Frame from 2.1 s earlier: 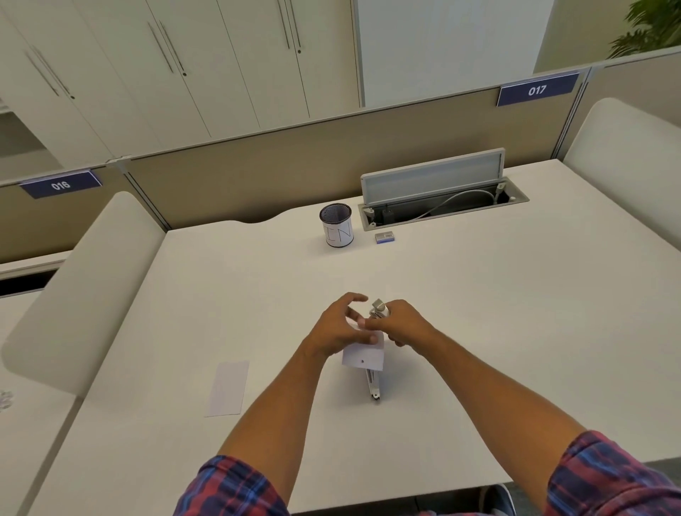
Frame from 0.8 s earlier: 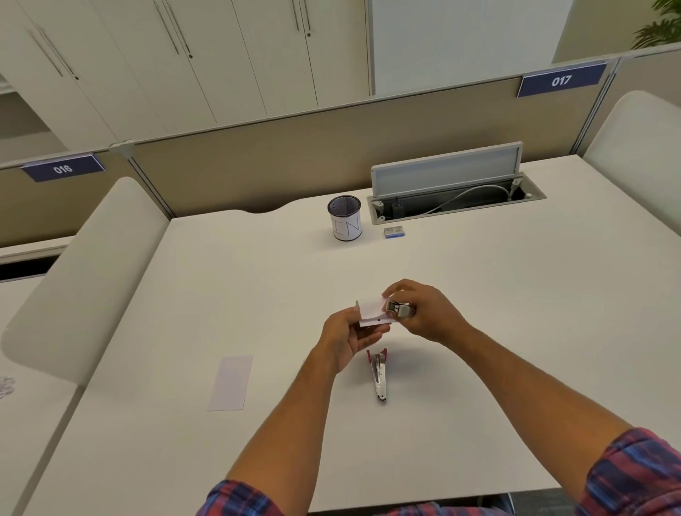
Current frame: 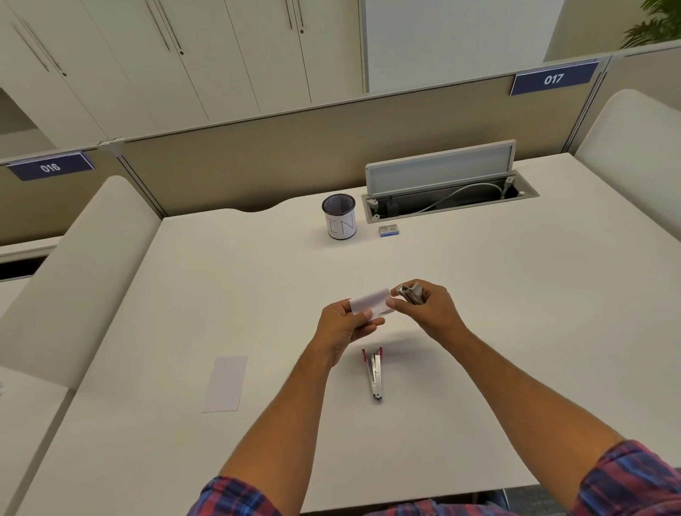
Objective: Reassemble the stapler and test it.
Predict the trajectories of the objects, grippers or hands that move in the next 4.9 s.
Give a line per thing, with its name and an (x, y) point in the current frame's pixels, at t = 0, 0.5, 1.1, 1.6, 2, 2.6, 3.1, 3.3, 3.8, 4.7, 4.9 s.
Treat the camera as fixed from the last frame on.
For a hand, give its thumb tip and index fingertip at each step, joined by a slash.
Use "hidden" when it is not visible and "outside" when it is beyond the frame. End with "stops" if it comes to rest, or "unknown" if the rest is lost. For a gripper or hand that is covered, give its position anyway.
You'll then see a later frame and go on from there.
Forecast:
small folded white paper: (371, 303) (375, 303) (362, 294) (363, 292) (367, 289) (376, 293) (380, 293) (378, 292) (381, 293) (369, 295) (365, 299)
grey metal stapler: (412, 294) (408, 294) (407, 307) (403, 318) (400, 325) (395, 323) (397, 324) (396, 325) (398, 327) (412, 303) (413, 299)
left hand: (372, 314)/(371, 304) (376, 313)/(377, 302) (364, 309)/(360, 299) (365, 306)/(357, 295) (369, 303)/(361, 295) (379, 309)/(365, 300) (382, 303)/(372, 300) (380, 297)/(381, 300) (384, 300)/(383, 299) (373, 323)/(378, 318) (382, 316)/(385, 320)
right hand: (389, 302)/(395, 297) (389, 307)/(401, 308) (393, 292)/(391, 305) (392, 293)/(386, 301) (386, 301)/(375, 308) (377, 304)/(377, 313) (381, 301)/(379, 313) (379, 300)/(378, 315) (378, 300)/(383, 319) (379, 293)/(375, 306) (379, 295)/(382, 305)

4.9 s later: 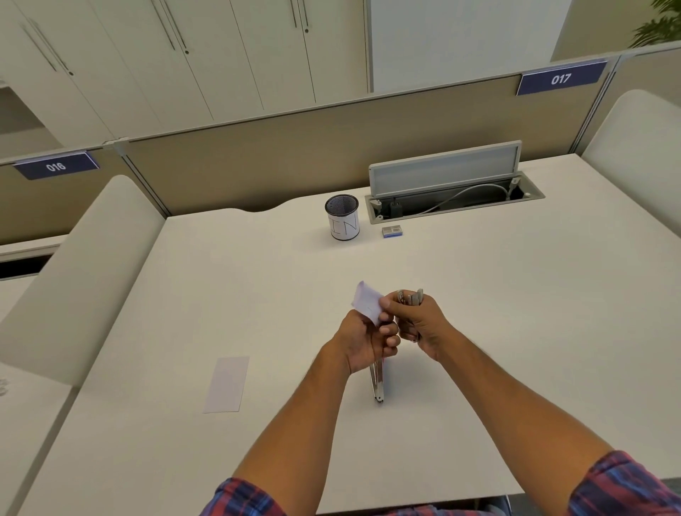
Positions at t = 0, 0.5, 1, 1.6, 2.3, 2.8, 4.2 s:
small folded white paper: (367, 301) (382, 304) (376, 295) (370, 281) (350, 203) (344, 203) (348, 208)
grey metal stapler: (416, 302) (423, 296) (416, 303) (401, 279) (371, 193) (355, 190) (440, 346)
left hand: (384, 318)/(387, 323) (365, 296)/(365, 302) (357, 294)/(360, 298) (356, 286)/(354, 285) (341, 215)/(339, 216) (334, 216)/(333, 211) (429, 327)/(428, 329)
right hand: (381, 298)/(384, 307) (392, 298)/(404, 304) (387, 298)/(395, 311) (378, 281)/(382, 288) (357, 205)/(370, 211) (350, 203)/(357, 202) (440, 325)/(451, 345)

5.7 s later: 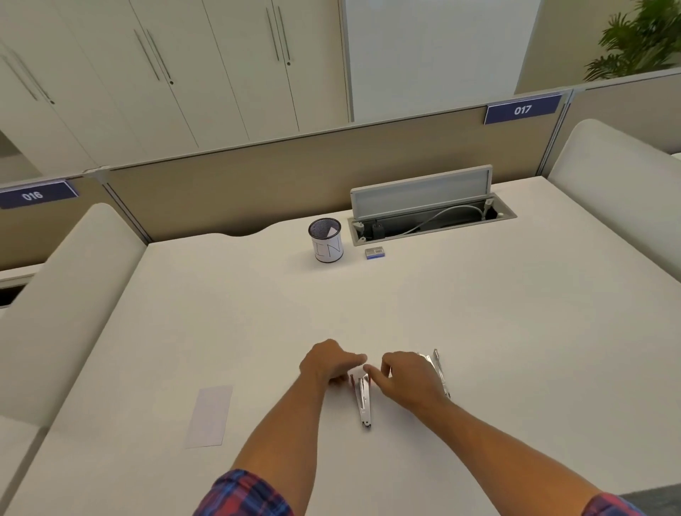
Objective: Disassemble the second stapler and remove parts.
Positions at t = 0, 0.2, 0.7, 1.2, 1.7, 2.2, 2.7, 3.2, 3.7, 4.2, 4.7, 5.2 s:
pink metal stapler: (362, 398) (363, 401) (354, 355) (353, 349) (352, 324) (351, 332) (348, 328) (342, 332) (357, 332) (358, 337) (356, 337) (348, 350)
left hand: (364, 358)/(346, 372) (357, 375)/(345, 391) (343, 357)/(345, 366) (349, 354)/(358, 354) (311, 333)/(323, 333) (313, 321)/(327, 329) (321, 322)/(330, 328) (315, 325)/(326, 325) (356, 325)/(347, 329) (364, 341)/(369, 329) (356, 328)/(348, 336) (345, 345)/(349, 347)
right hand: (368, 368)/(390, 382) (358, 379)/(380, 390) (350, 349)/(351, 359) (349, 332)/(357, 346) (394, 315)/(375, 321) (387, 334)/(374, 332) (389, 322)/(378, 329) (378, 335)/(372, 345) (364, 318)/(351, 329) (370, 322)/(362, 335) (365, 316)/(356, 330) (341, 316)/(345, 322)

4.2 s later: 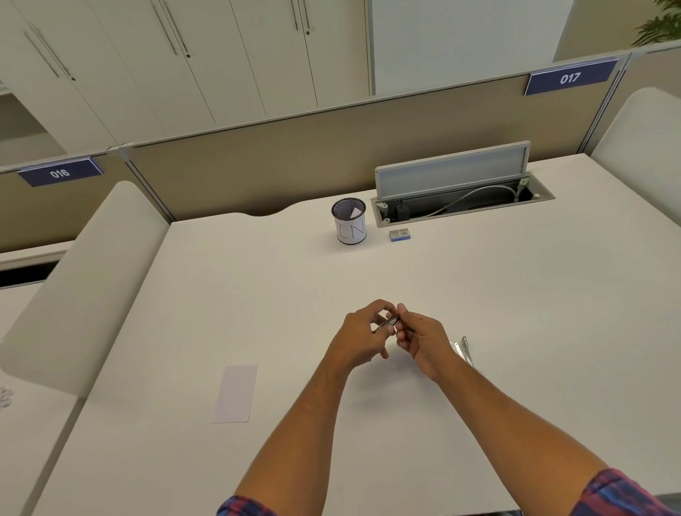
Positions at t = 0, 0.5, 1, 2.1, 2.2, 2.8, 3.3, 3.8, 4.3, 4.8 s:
pink metal stapler: (385, 321) (383, 322) (375, 334) (386, 314) (386, 314) (387, 318) (374, 334) (374, 331) (369, 341) (372, 339)
left hand: (392, 326)/(398, 314) (385, 313)/(376, 321) (372, 330)/(376, 331) (387, 314)/(395, 295) (387, 313)/(395, 293) (385, 321)/(397, 297) (378, 306)/(384, 305) (379, 307)/(385, 304) (376, 318)/(380, 310) (378, 313)/(383, 309)
right hand: (398, 307)/(389, 319) (393, 301)/(384, 314) (369, 301)/(373, 306) (396, 284)/(394, 302) (396, 283)/(393, 300) (398, 287)/(394, 305) (391, 281)/(383, 297) (387, 287)/(379, 294) (380, 307)/(376, 308) (383, 294)/(377, 304)

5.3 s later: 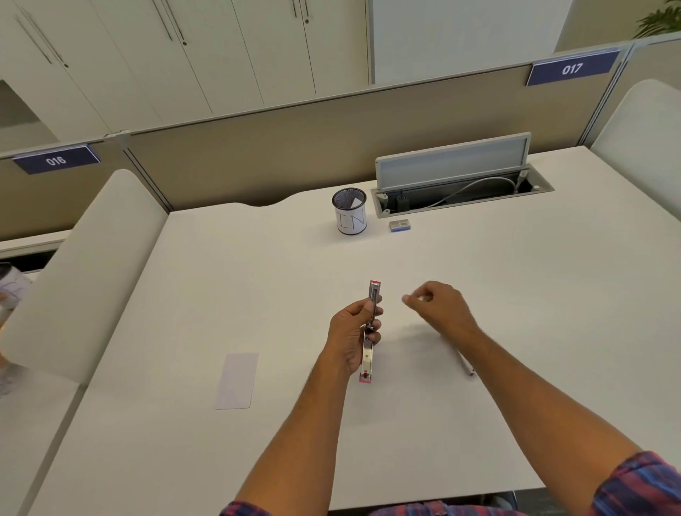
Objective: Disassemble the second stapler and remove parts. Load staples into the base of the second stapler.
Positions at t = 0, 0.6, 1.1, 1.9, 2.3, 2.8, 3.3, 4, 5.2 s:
grey metal stapler: (467, 365) (463, 361) (414, 291) (400, 305) (408, 298) (403, 301) (399, 300) (398, 300) (387, 292)
left hand: (374, 305)/(382, 302) (382, 307)/(388, 304) (373, 305)/(379, 302) (376, 301)/(383, 298) (377, 295)/(381, 290) stops
right hand: (404, 296)/(414, 300) (446, 353)/(460, 341) (417, 283)/(417, 283) (389, 305)/(388, 292) (393, 301)/(396, 284) (385, 308)/(395, 297) (388, 300)/(391, 293) (387, 298)/(390, 294) (394, 297)/(391, 296)

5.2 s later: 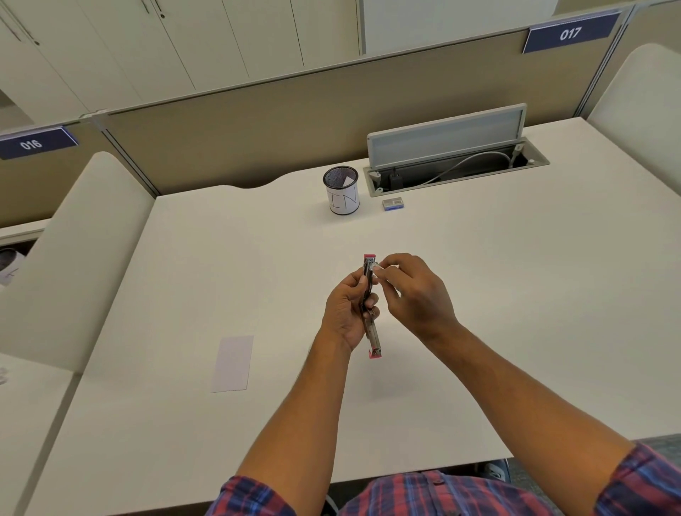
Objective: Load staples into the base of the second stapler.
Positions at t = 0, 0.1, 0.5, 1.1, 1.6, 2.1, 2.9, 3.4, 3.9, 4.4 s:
grey metal stapler: (380, 270) (380, 270) (381, 266) (379, 264) (382, 264) (383, 268) (393, 278) stops
pink metal stapler: (367, 307) (368, 307) (368, 308) (364, 306) (364, 307) (362, 308) (355, 307) stops

